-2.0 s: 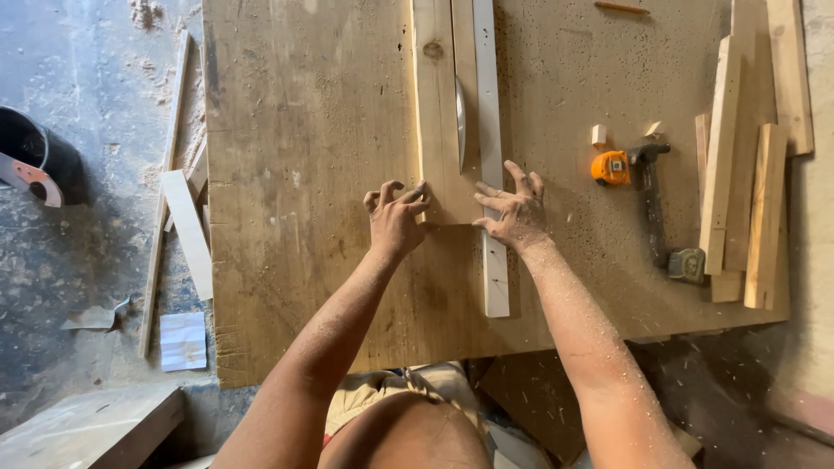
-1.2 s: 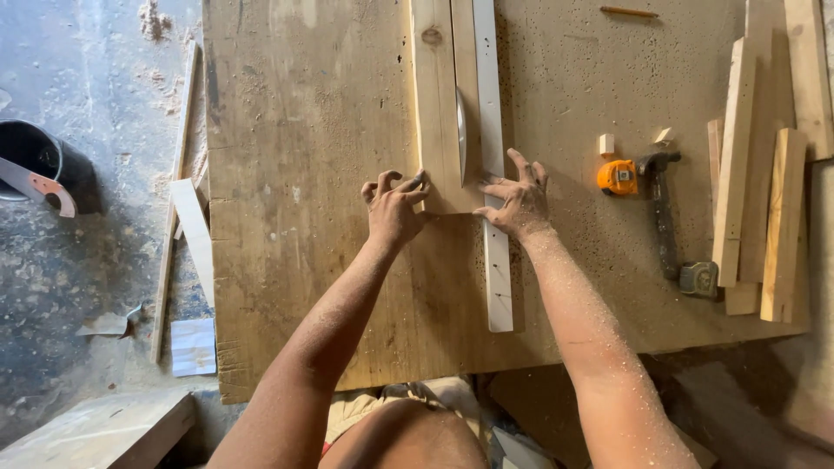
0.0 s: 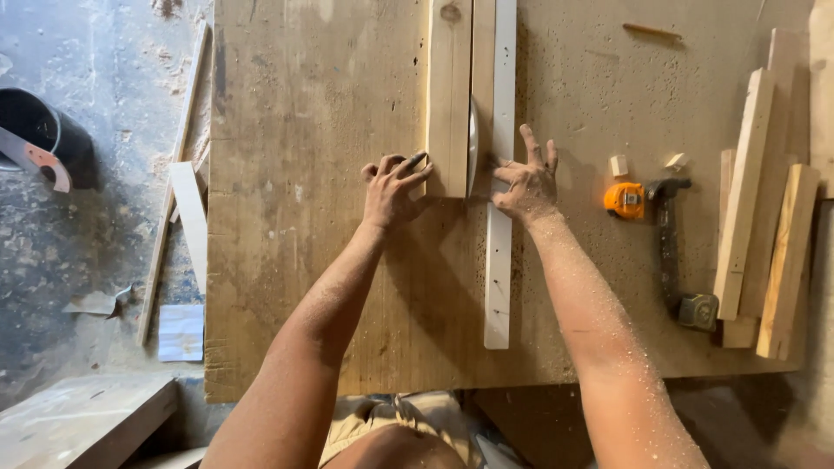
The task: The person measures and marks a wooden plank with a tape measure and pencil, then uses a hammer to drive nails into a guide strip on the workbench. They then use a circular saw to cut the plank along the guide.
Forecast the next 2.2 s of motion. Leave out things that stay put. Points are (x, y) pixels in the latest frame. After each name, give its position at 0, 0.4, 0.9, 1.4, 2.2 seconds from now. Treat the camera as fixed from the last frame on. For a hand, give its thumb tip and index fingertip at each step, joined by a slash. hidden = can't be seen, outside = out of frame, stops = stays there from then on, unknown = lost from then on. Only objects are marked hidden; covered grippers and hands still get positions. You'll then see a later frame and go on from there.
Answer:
long pine plank: (450, 98) (448, 82) (444, 62) (430, 50) (408, 54)
narrow pine strip: (483, 85) (482, 58) (478, 10) outside outside
left hand: (430, 203)/(434, 168) (432, 201)/(432, 172) (432, 195)/(428, 174) (413, 178)/(420, 162) (413, 168)/(391, 136)
right hand: (497, 192)/(494, 176) (503, 164)/(489, 144) (485, 108)/(483, 78) (482, 63)/(485, 40) (575, 98)/(588, 55)

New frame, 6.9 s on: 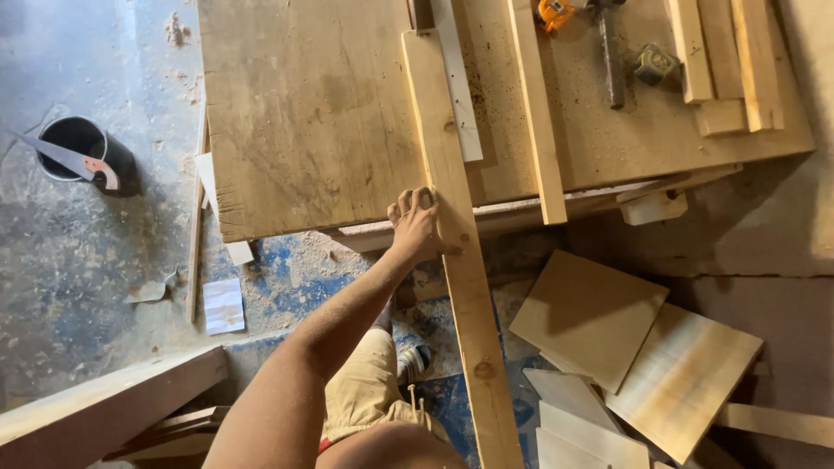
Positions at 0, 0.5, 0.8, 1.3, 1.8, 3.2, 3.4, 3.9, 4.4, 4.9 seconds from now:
long pine plank: (461, 254) (454, 218) (448, 201) (453, 184) (449, 154) (431, 101) (433, 102) (427, 97) (425, 77) (421, 63)
left hand: (461, 256)/(434, 193) (443, 207)/(424, 146) (444, 190)/(417, 137) (454, 227)/(434, 181) (444, 186)/(427, 140) (444, 207)/(425, 159) (440, 202)/(425, 155) (434, 187)/(423, 142) (431, 160)/(420, 118) (429, 188)/(427, 146)

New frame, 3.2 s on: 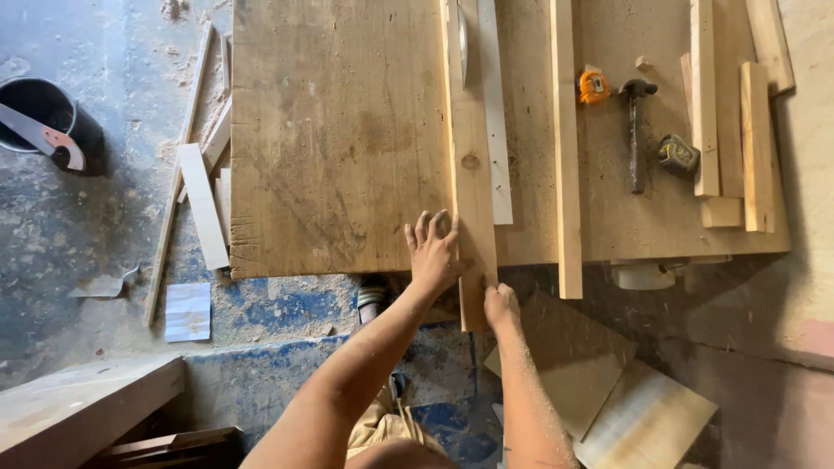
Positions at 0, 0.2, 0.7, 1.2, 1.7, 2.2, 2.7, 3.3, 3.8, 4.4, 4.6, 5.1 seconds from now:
long pine plank: (470, 159) (472, 161) (471, 159) (471, 137) (468, 122) (468, 138) (468, 112) (465, 89) (464, 67) (460, 54) (458, 50) (454, 45)
left hand: (472, 269)/(458, 217) (466, 262)/(458, 213) (463, 246)/(459, 200) (461, 217)/(456, 174) (454, 243)/(460, 203) (458, 226)/(460, 189) (455, 231)/(463, 206) (458, 202)/(459, 194) (455, 187)/(458, 170) (454, 172)/(455, 159) (452, 165)/(454, 150) (452, 152)/(452, 145)
right hand: (490, 287)/(489, 292) (490, 283)/(493, 286) (498, 302)/(489, 289) (498, 271)/(487, 253) (499, 257)/(483, 236) (494, 243)/(481, 221) (483, 223)/(478, 197) (481, 196)/(477, 170) (485, 185)/(481, 156) (483, 175)/(481, 147) (481, 168)/(480, 139) (480, 159)/(479, 130)

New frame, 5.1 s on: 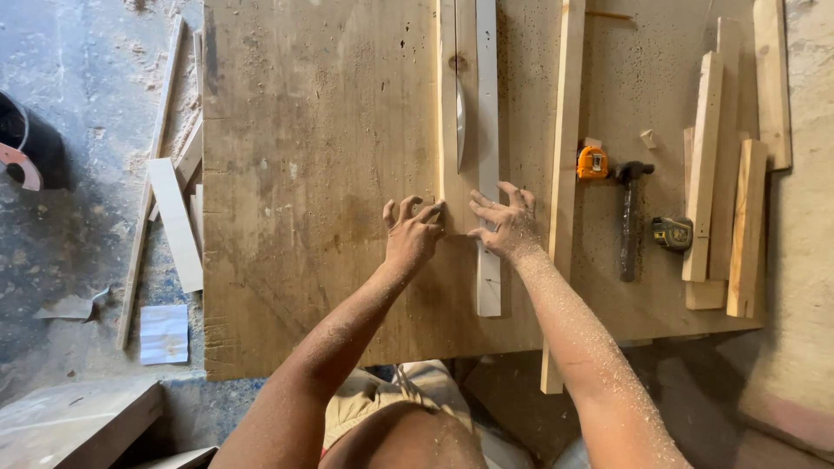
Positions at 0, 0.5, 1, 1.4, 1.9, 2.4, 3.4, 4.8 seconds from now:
long pine plank: (451, 117) (449, 110) (448, 104) (448, 98) (446, 87) (445, 78) (438, 47) (417, 15)
narrow pine strip: hidden hidden hidden hidden hidden (467, 68) (466, 20) outside
left hand: (443, 236)/(443, 228) (443, 223)/(441, 219) (441, 209)/(441, 204) (442, 199)/(442, 194) (439, 188)/(441, 182) (439, 174)/(441, 165) (426, 160)/(430, 157) (397, 147)/(403, 130)
right hand: (472, 235)/(472, 205) (471, 221)/(471, 193) (469, 207)/(471, 180) (469, 200)/(475, 175) (469, 188)/(475, 165) (473, 173)/(474, 155) (484, 133)/(470, 110) (469, 21)/(461, 6)

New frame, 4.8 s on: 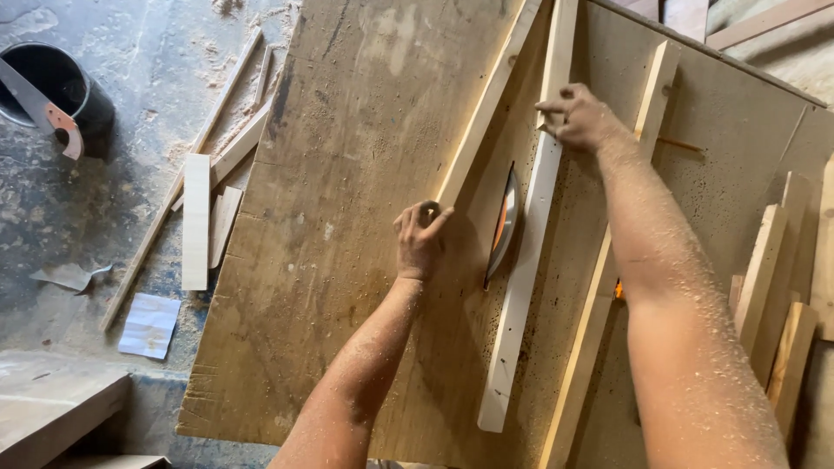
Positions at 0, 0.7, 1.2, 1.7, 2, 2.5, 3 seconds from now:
long pine plank: (490, 99) (472, 108) (422, 184) (408, 188) stops
narrow pine strip: (558, 55) (642, 175) (636, 264) (599, 283) (585, 298) (591, 284) (598, 267)
left hand: (439, 225)/(450, 212) (412, 229)/(409, 217) (314, 400)/(302, 389) outside outside/(571, 456) outside/(545, 464) outside
right hand: (545, 126)/(540, 110) (648, 370)/(675, 363) (551, 447)/(588, 441) (574, 459)/(598, 468) (583, 451)/(603, 450) outside/(622, 468) outside

